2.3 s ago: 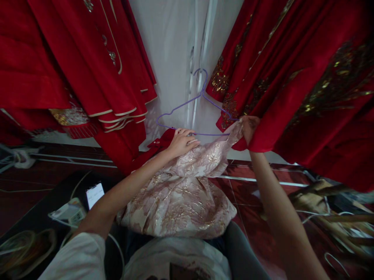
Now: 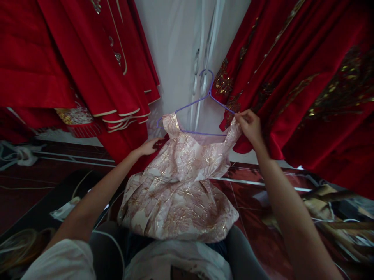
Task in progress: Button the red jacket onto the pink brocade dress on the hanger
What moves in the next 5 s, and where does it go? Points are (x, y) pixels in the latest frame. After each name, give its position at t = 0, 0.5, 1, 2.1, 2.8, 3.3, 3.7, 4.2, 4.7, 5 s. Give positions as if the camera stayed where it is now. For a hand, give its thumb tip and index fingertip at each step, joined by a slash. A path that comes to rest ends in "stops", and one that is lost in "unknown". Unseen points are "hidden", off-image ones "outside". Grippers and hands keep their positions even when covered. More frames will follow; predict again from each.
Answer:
red jacket with flower buttons: (151, 156) (146, 159) (146, 142) (160, 137) (169, 124) (168, 127) (166, 131) (194, 120) (199, 122) (202, 125)
left hand: (160, 147)/(163, 141) (163, 151)/(160, 150) (158, 106)/(159, 112) (171, 101)/(171, 104) (189, 91)/(189, 91) unknown
right hand: (236, 115)/(238, 118) (236, 115)/(238, 118) (237, 115)/(239, 117) (206, 121)/(210, 125) (213, 104)/(212, 102) (202, 111)/(203, 117) (200, 112)/(198, 123) (209, 109)/(212, 105) (257, 122)/(249, 119) (246, 129)/(248, 123)

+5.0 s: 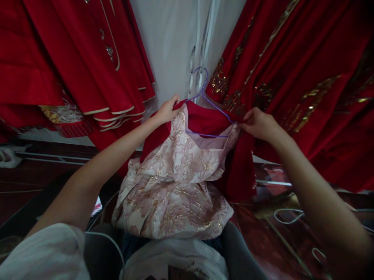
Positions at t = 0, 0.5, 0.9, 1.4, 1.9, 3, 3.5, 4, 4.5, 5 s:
pink brocade dress: (178, 182) (178, 192) stops
red jacket with flower buttons: (199, 123) (193, 121) (196, 121) (189, 123) (188, 129) (187, 130) (187, 131) stops
left hand: (184, 107)/(179, 106) (171, 112)/(172, 108) (173, 117)/(177, 112) (168, 132)/(170, 126) (186, 135)/(186, 129) (190, 136)/(188, 134) (191, 136)/(189, 136) (190, 137)/(189, 137) (182, 149)/(184, 135) (170, 152)/(168, 157)
right hand: (241, 127)/(243, 121) (230, 134)/(231, 137) (195, 119)/(195, 122) (202, 127)/(204, 123) (191, 135)/(195, 128) (195, 132)/(191, 127) (194, 133)/(192, 127) (193, 134)/(191, 127) (201, 147)/(203, 133) (214, 153)/(211, 145)

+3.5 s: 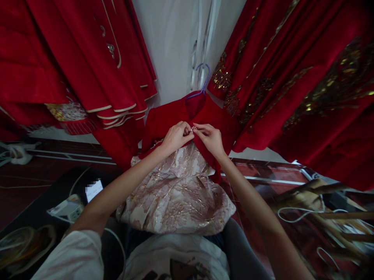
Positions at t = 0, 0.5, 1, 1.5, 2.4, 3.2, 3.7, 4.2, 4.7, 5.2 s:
red jacket with flower buttons: (189, 129) (189, 130) (190, 128) (191, 129) (188, 135) stops
left hand: (192, 134)/(190, 133) (192, 135)/(191, 134) (184, 147)/(186, 133) (172, 149)/(169, 155) (172, 148)/(172, 143) (173, 150)/(170, 142) (174, 149)/(172, 142) (174, 146)/(173, 141) (173, 145)/(172, 141) (170, 154)/(171, 150)
right hand: (196, 130)/(193, 125) (194, 132)/(193, 125) (203, 144)/(205, 131) (216, 150)/(213, 142) (179, 148)/(177, 141) (174, 143)/(177, 139) (178, 143)/(177, 140) (178, 142)/(176, 139) (179, 141)/(177, 138) (182, 166)/(184, 158)

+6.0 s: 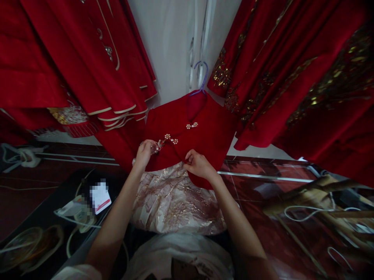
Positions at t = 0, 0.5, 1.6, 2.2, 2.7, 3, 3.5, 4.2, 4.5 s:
left hand: (153, 142)/(156, 145) (157, 145)/(157, 143) (172, 159)/(173, 157) (173, 160)/(173, 158) (172, 162)/(171, 157) (173, 160)/(172, 158) (173, 159)/(172, 159) (170, 139)/(171, 137) (170, 136)/(169, 136)
right hand: (186, 165)/(187, 160) (190, 162)/(191, 156) (178, 157)/(176, 156) (178, 158)/(175, 156) (185, 150)/(184, 148) (196, 144)/(194, 143) (192, 146)/(191, 145) (183, 152)/(182, 152) (183, 152)/(182, 153)

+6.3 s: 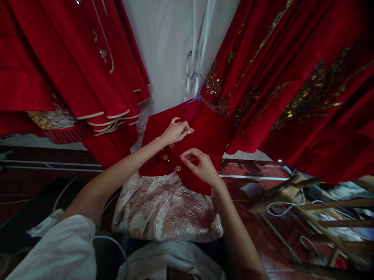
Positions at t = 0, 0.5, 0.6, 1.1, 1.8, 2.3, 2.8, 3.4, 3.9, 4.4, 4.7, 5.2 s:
pink brocade dress: (167, 205) (167, 205) (167, 205) (176, 185) (178, 186) (179, 183) (178, 188) (181, 187) (180, 188) (181, 185) stops
red jacket with flower buttons: (184, 145) (183, 144) (184, 143) (189, 120) (191, 130) (156, 149) stops
left hand: (190, 132)/(189, 130) (191, 133)/(192, 130) (189, 132)/(187, 129) (167, 114)/(167, 111) (172, 116)/(172, 125) (152, 122)/(149, 129) (195, 142)/(192, 142) (196, 147)/(195, 148) (197, 148)/(195, 149) (155, 130)/(157, 132) (151, 131)/(153, 133) (156, 118)/(157, 118)
right hand: (184, 158)/(181, 158) (191, 128)/(190, 121) (189, 116)/(188, 112) (218, 115)/(220, 119) (239, 115)/(234, 120) (243, 132)/(242, 132) (217, 132)/(216, 132) (248, 133)/(248, 133) (222, 118)/(220, 117) (227, 116)/(226, 118) stops

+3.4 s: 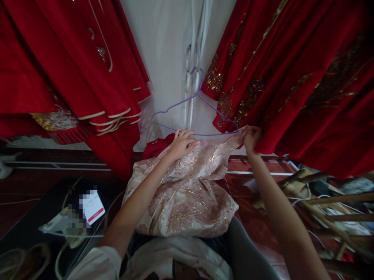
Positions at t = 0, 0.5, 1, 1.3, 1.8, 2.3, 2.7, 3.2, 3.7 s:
pink brocade dress: (184, 184) (184, 184) (185, 181) (185, 181) (185, 180) (185, 179) stops
red jacket with flower buttons: (158, 147) (158, 147) (158, 147) (158, 147) (158, 147) (151, 150) (147, 154) (144, 157) (147, 136)
purple hanger: (195, 116) (194, 116) (198, 113) (199, 112) (199, 112) (200, 112) stops
left hand: (198, 144)/(197, 144) (200, 144)/(198, 146) (157, 127)/(158, 130) (153, 129)/(155, 131) (157, 116)/(159, 115) (157, 130)/(158, 136) (158, 147)/(157, 145) (160, 150)/(158, 148) (160, 105)/(160, 111)
right hand: (252, 128)/(252, 128) (225, 113)/(223, 113) (229, 111)/(229, 113) (230, 111)/(230, 113) (229, 112)/(231, 114) (233, 108)/(236, 112) (234, 98)/(241, 108) stops

